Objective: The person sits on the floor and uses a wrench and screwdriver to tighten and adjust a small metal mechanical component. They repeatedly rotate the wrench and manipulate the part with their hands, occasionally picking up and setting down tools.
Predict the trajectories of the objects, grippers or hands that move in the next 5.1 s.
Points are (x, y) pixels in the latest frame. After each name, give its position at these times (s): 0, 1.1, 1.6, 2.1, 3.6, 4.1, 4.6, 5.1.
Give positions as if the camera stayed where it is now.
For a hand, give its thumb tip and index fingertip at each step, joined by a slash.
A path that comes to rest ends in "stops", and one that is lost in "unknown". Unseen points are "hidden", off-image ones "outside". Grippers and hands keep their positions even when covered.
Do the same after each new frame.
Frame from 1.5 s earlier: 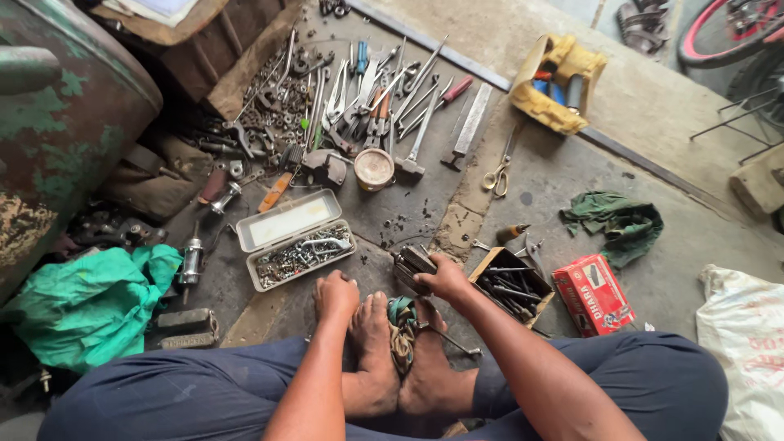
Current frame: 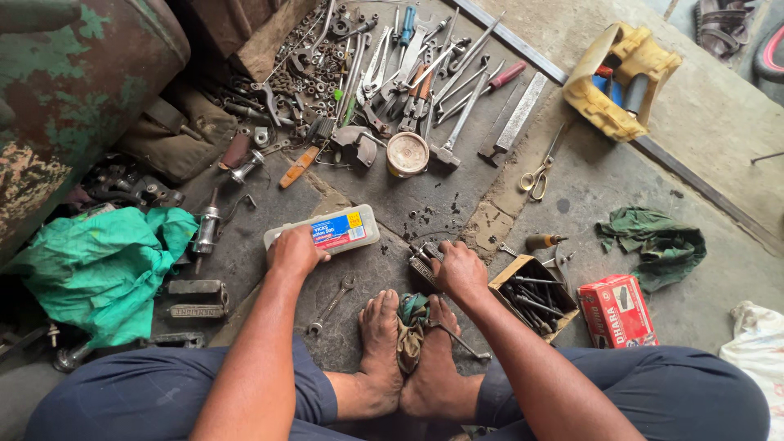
pair of dark metal bicycle pedals: (424, 263) (370, 253) hidden hidden (379, 284) stops
red Dhara cardboard box lid: (616, 314) (616, 314) (616, 314) (608, 322) (527, 295) (521, 297) (528, 306) (532, 311)
left hand: (326, 259)/(309, 237) (371, 259)/(361, 234) (364, 259)/(364, 247) (426, 266)/(416, 248) (431, 307)/(426, 286) (429, 313)/(425, 295) (441, 321)/(439, 309) (450, 336)/(445, 322)
right hand: (433, 262)/(442, 249) (508, 277)/(506, 265) (531, 307)/(536, 293) (577, 309)/(617, 288) (503, 316)/(528, 256) (524, 315)/(539, 276) (528, 314)/(539, 292) (528, 309)/(562, 268)

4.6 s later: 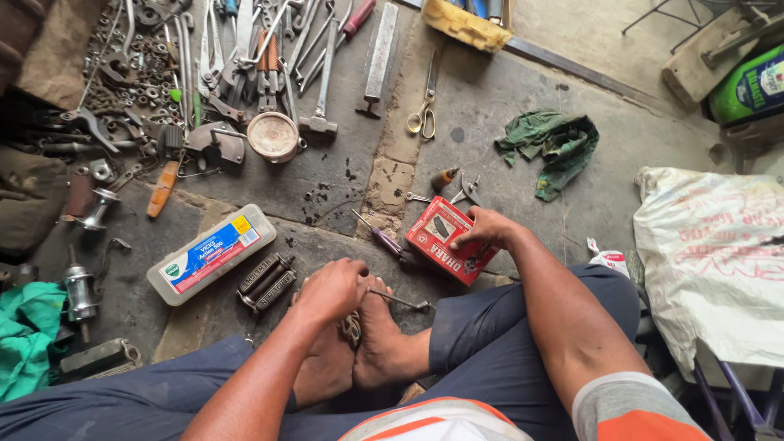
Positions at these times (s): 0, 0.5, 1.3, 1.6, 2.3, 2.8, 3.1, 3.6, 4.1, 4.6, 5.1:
red Dhara cardboard box lid: (451, 240) (455, 244) (348, 205) (310, 182) (382, 230) (456, 237) (450, 236) (445, 238) (451, 240) (449, 242) (432, 243)
left hand: (367, 286)/(364, 275) (381, 297)/(374, 285) (360, 222)/(330, 215) (319, 193)/(279, 187) (370, 225)/(370, 220) (382, 250)/(373, 252) (383, 261)/(372, 260) (389, 281)/(374, 269) (287, 251)/(281, 249) (382, 274)/(374, 270) (393, 270)/(382, 266)
right hand: (453, 247)/(461, 223) (451, 243)/(471, 194) (427, 239)/(436, 224) (418, 263)/(422, 268) (391, 266)/(411, 196) (459, 264)/(475, 198) (447, 274)/(458, 208) (445, 277)/(455, 209) (448, 250)/(463, 209) (445, 245)/(448, 231) (430, 236)/(431, 222)

